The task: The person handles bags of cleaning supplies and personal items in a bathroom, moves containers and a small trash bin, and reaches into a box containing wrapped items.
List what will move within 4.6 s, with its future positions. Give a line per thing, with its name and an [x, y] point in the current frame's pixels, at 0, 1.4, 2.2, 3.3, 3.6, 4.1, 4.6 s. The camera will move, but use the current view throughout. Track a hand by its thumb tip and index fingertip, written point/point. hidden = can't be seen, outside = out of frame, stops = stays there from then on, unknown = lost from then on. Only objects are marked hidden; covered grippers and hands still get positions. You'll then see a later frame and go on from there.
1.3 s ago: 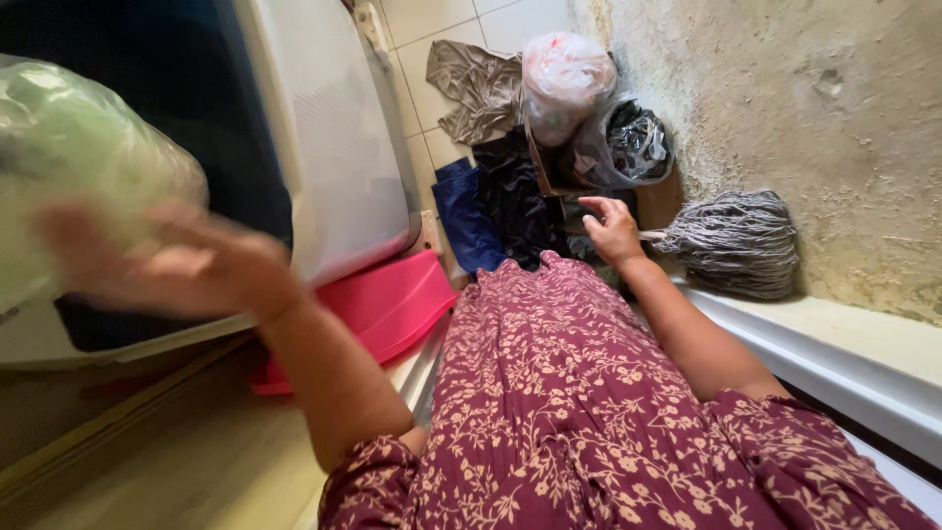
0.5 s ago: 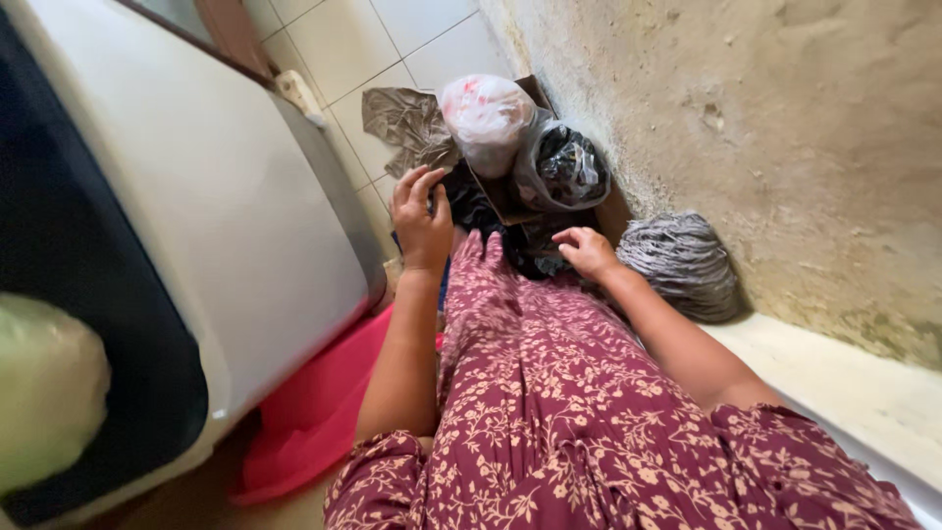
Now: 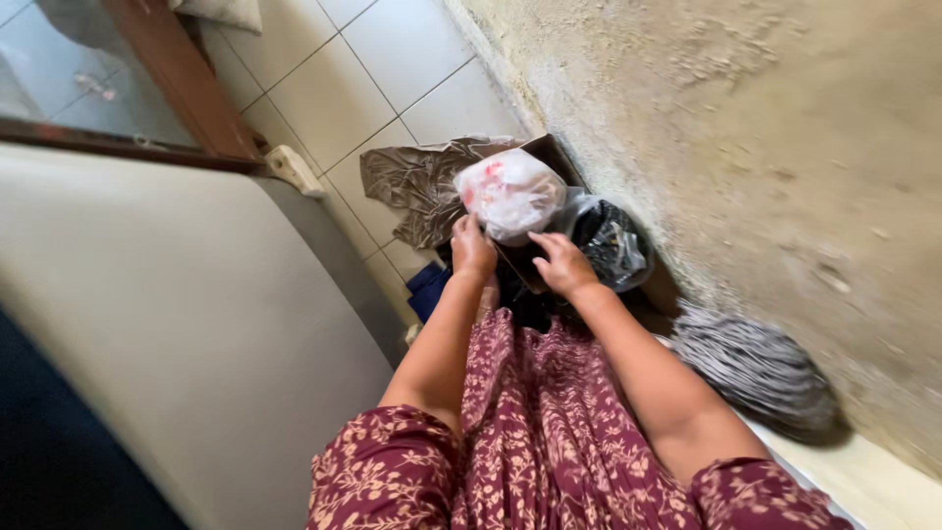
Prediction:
left hand: [486, 233]/[474, 216] [486, 205]/[472, 203] [499, 222]/[479, 206] [568, 269]/[589, 253] [578, 280]/[581, 277] [581, 281]/[585, 280] [539, 278]/[539, 259]
right hand: [536, 261]/[533, 235] [515, 224]/[515, 226] [513, 235]/[508, 206] [613, 266]/[615, 253] [611, 266]/[619, 257] [600, 266]/[604, 269] [588, 295]/[596, 278]

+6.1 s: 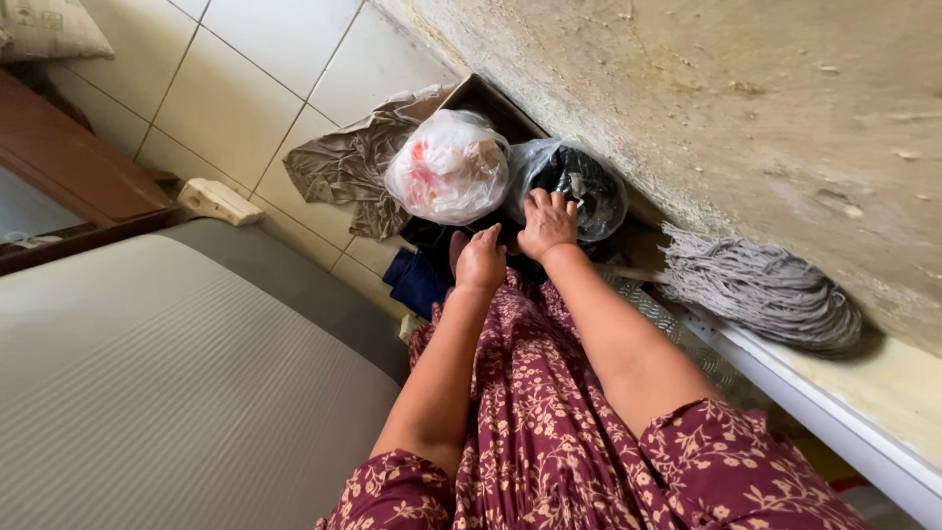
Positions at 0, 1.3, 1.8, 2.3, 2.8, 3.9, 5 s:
grey plastic bag with black contents: [571, 188] [569, 193] [530, 245] [551, 315] [551, 315] hidden hidden
left hand: [502, 246]/[497, 223] [466, 248]/[456, 229] [411, 273]/[403, 250] [341, 398]/[313, 383] outside outside outside
right hand: [531, 227]/[528, 205] [545, 213]/[555, 208] [513, 249]/[515, 226] [480, 297]/[473, 273] [506, 380]/[496, 365] outside outside

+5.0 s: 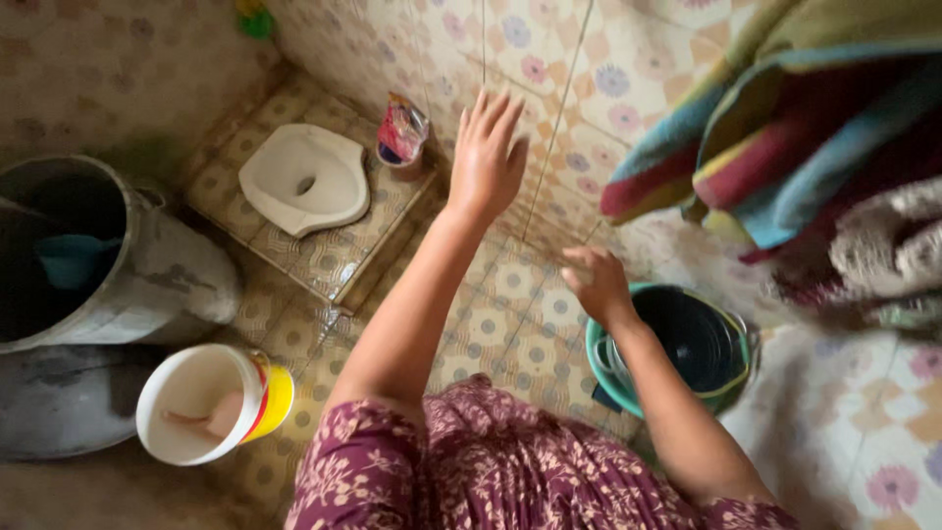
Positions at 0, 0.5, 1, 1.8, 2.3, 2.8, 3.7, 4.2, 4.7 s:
right hand: [567, 272]/[569, 253] [544, 150]/[550, 136] [571, 123]/[564, 116] [572, 139]/[572, 132] [630, 59]/[641, 41] [598, 93]/[627, 86] [501, 324]/[516, 307] [531, 340]/[555, 326] [550, 365]/[572, 335]

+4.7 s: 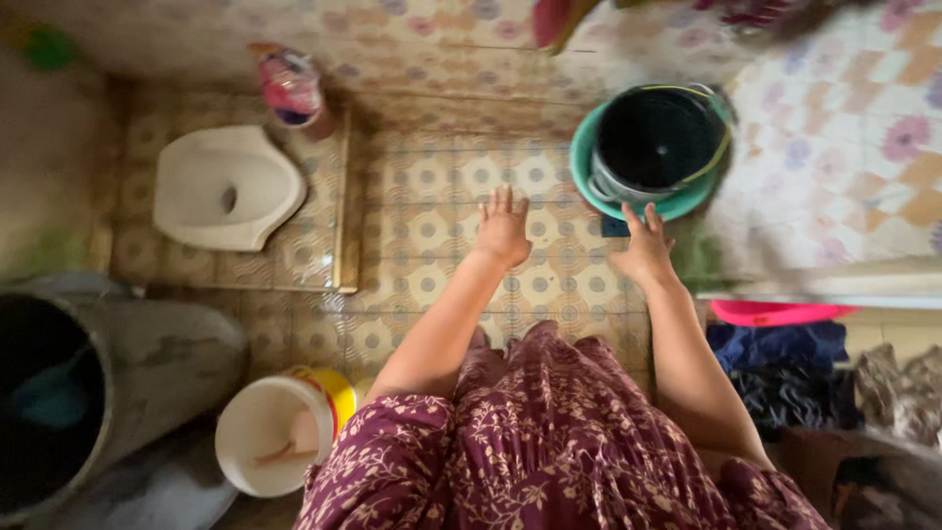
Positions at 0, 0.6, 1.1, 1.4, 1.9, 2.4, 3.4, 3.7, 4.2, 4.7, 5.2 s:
left hand: [524, 240]/[525, 191] [553, 297]/[557, 284] [509, 320]/[507, 298] [449, 329]/[448, 326] [386, 382]/[375, 371] [399, 343]/[397, 340] [578, 297]/[557, 247] [639, 327]/[636, 266] [708, 347]/[735, 295] [871, 369]/[911, 336] [899, 334]/[932, 295]
right hand: [609, 247]/[623, 210] [594, 310]/[606, 272] [565, 322]/[572, 316] [553, 320]/[544, 309] [478, 333]/[465, 310] [516, 341]/[511, 318] [680, 358]/[706, 325] [724, 373]/[760, 346] [739, 414]/[769, 395] outside outside

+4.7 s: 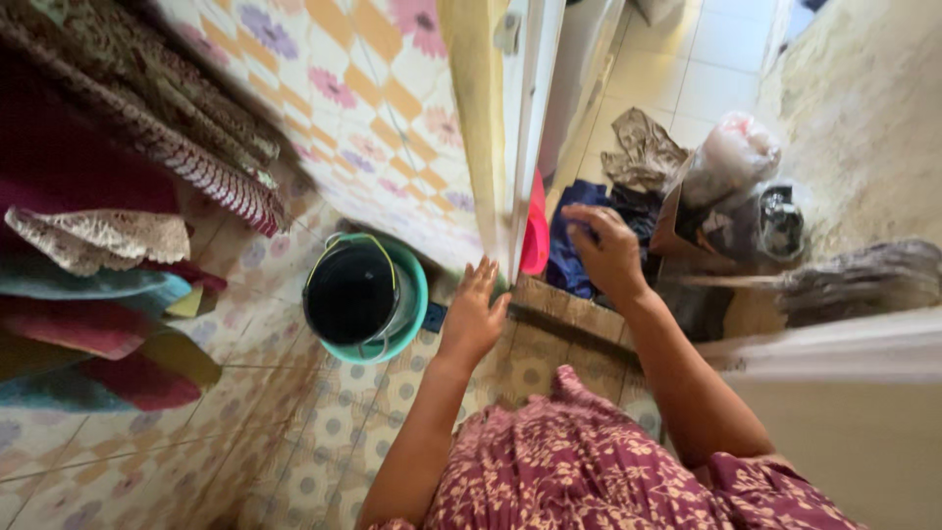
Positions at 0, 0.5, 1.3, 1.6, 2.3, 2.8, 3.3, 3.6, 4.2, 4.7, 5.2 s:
clear plastic bag with pale green contents: hidden outside outside [657, 130] [490, 348] [495, 408] [478, 426] [471, 415] [521, 371] [494, 386] [491, 389]
strip of blue fabric softener sachets: hidden hidden hidden hidden hidden hidden [489, 416] [468, 401] hidden hidden [520, 377]
left hand: [506, 299]/[494, 264] [493, 265]/[473, 237] [517, 246]/[505, 226] [576, 262]/[568, 239] [524, 349]/[488, 358] [454, 407]/[449, 400] [454, 416]/[464, 407] [449, 418]/[469, 429] [488, 416]/[502, 429] [513, 433]/[518, 439] [494, 423]/[502, 449]
right hand: [572, 227]/[570, 209] outside outside [740, 25]/[730, 25] [553, 389]/[543, 385] [539, 424]/[524, 418] [531, 388]/[529, 370] [498, 423]/[484, 426] [503, 420]/[484, 412] [499, 403]/[493, 400] [476, 365]/[462, 351]

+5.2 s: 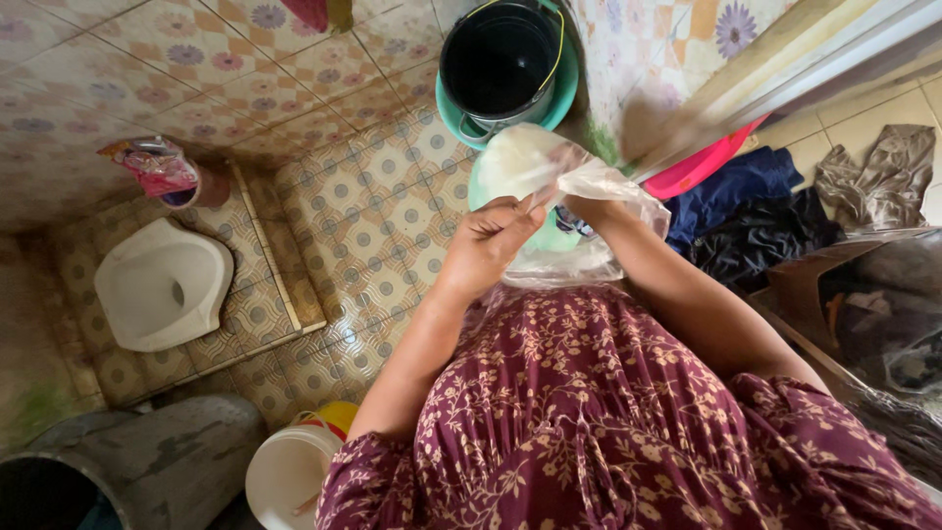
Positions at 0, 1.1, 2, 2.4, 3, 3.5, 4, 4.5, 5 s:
clear plastic bag with pale green contents: [548, 199] [559, 236] [533, 198] [540, 210] [589, 248] [563, 242] [576, 236] [542, 222] [565, 214]
strip of blue fabric softener sachets: [571, 221] [552, 239] [635, 152] [705, 132] [655, 152] [600, 167] [629, 149] [650, 177] [597, 207]
left hand: [537, 217]/[521, 244] [535, 202]/[506, 164] [498, 148]/[524, 147] [526, 154]/[545, 169] [570, 182]/[576, 189] [565, 180]/[568, 193] [558, 178]/[567, 189] [531, 161]/[552, 163] [546, 162]/[571, 159]
right hand: [545, 175]/[544, 154] [574, 221]/[587, 212] [696, 153]/[703, 150] [819, 111]/[788, 89] [754, 105]/[752, 101] [640, 166]/[642, 166] [712, 109]/[715, 110] [713, 148]/[716, 146] [626, 179]/[627, 178]

